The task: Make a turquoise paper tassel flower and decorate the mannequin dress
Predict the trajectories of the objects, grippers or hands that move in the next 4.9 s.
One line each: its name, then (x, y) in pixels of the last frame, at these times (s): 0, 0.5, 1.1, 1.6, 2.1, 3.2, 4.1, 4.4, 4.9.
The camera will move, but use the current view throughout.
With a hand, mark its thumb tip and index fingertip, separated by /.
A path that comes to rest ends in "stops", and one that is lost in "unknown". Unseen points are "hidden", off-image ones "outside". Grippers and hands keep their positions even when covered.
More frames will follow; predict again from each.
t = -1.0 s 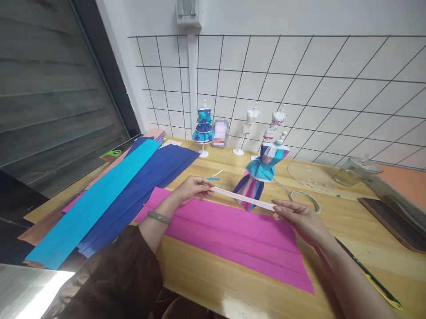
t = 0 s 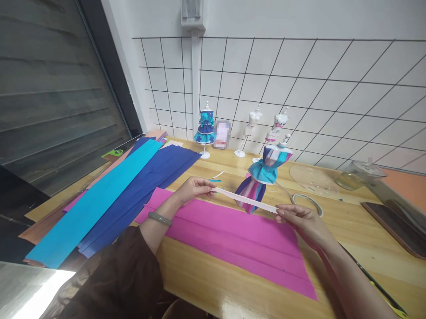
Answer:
pale pink paper strip: (245, 199) (245, 200) (244, 199) (244, 198) (245, 198) (242, 199) (234, 207) (230, 213) (240, 223)
left hand: (213, 189)/(216, 187) (215, 191)/(215, 189) (214, 188)/(212, 186) (214, 187)/(213, 184) (214, 187)/(213, 185) (210, 187)/(210, 186) (205, 184)/(214, 179) (242, 222)/(248, 211) (239, 223)/(232, 233)
right hand: (280, 212)/(276, 208) (282, 211)/(278, 209) (280, 211)/(277, 209) (282, 210)/(277, 207) (283, 210)/(278, 207) (279, 211)/(275, 207) (271, 214)/(266, 212) (261, 217)/(256, 217) (257, 222)/(250, 219)

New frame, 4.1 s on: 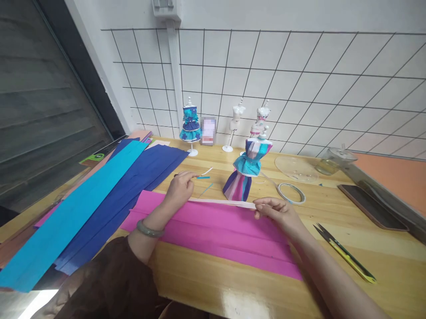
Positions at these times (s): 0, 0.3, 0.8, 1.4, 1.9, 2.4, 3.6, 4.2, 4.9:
pale pink paper strip: (223, 202) (218, 209) (229, 218) (229, 219) (233, 221) (232, 224) (232, 222) (228, 221) (226, 215)
left hand: (193, 183)/(201, 177) (230, 216)/(236, 205) (227, 218)/(221, 228) (227, 219)/(224, 228) (233, 224)/(230, 227) (231, 221)/(221, 234) (231, 222)/(225, 232) (227, 220)/(223, 227) (227, 214)/(222, 220)
right hand: (257, 206)/(253, 205) (248, 210)/(243, 210) (244, 215)/(238, 213) (242, 218)/(243, 230) (241, 219)/(242, 228) (241, 219)/(238, 228) (241, 220)/(243, 232) (246, 225)/(239, 220) (252, 215)/(245, 212)

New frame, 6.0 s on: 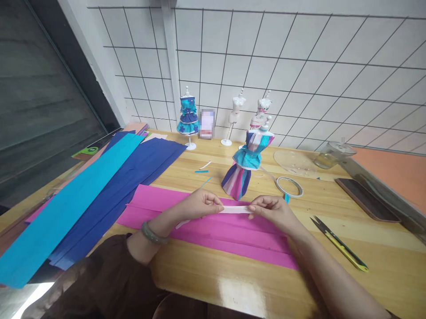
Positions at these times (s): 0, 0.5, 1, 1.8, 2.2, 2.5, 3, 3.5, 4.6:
pale pink paper strip: (224, 209) (225, 208) (231, 220) (226, 209) (230, 214) (229, 211) (229, 212) (228, 217) (241, 213)
left hand: (227, 208)/(223, 212) (227, 205)/(224, 209) (232, 218)/(231, 224) (227, 207)/(223, 211) (232, 212)/(228, 218) (230, 217)/(228, 220) (232, 219)/(222, 226) (230, 223)/(219, 231) (212, 197)/(216, 197)
right hand: (250, 207)/(250, 211) (246, 206)/(244, 204) (237, 219)/(235, 213) (252, 209)/(248, 203) (244, 213)/(237, 210) (246, 211)/(245, 216) (241, 222)/(237, 226) (237, 220)/(231, 224) (248, 216)/(251, 226)

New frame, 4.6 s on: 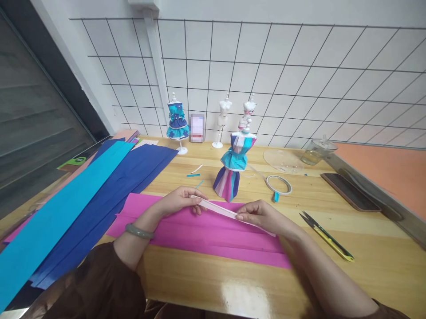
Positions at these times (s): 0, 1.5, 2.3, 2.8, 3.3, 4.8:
left hand: (202, 200)/(207, 200) (199, 197)/(200, 199) (199, 196)/(200, 198) (206, 200)/(203, 194) (211, 199)/(218, 191) (214, 212)/(218, 212)
right hand: (238, 217)/(243, 226) (237, 218)/(242, 225) (239, 217)/(239, 222) (235, 216)/(235, 223) (230, 215)/(227, 220) (231, 220)/(235, 229)

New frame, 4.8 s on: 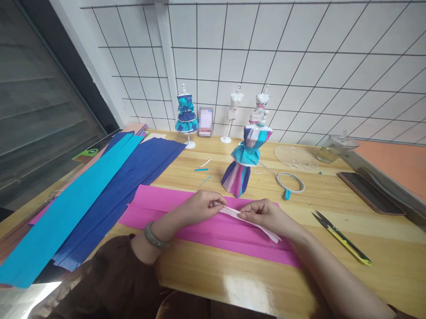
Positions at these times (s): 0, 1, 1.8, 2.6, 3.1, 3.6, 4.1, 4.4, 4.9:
pale pink paper strip: (238, 215) (241, 215) (242, 210) (240, 207) stops
left hand: (223, 207)/(226, 207) (217, 202)/(220, 202) (213, 197)/(212, 196) (211, 196)/(213, 194) stops
right hand: (241, 216)/(244, 225) (245, 215)/(251, 225) (249, 210)/(250, 219) (244, 205)/(248, 215) (247, 205)/(248, 212) (247, 205)/(247, 212) stops

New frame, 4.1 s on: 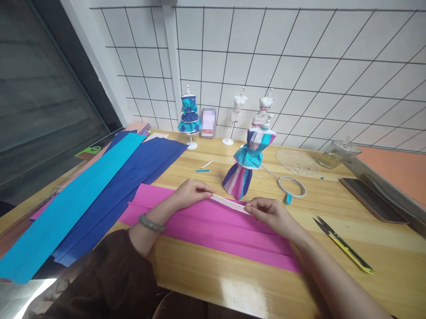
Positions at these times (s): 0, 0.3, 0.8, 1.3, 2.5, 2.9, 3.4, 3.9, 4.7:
pale pink paper strip: (242, 209) (240, 211) (241, 210) (241, 212) (244, 215) (241, 216) (232, 209) (232, 208) (231, 213)
left hand: (213, 195)/(215, 195) (212, 196)/(214, 197) (212, 195)/(214, 196) (212, 204)/(213, 204) (212, 195)/(211, 195) (213, 191)/(211, 190) (213, 187)/(213, 183) (214, 190)/(213, 186) (226, 198)/(232, 195)
right hand: (246, 207)/(248, 215) (246, 209)/(244, 215) (248, 210)/(245, 216) (248, 212)/(246, 217) (245, 214)/(241, 217) (242, 215)/(240, 219) (238, 214)/(237, 220) (238, 210)/(241, 220) (238, 215)/(238, 222)

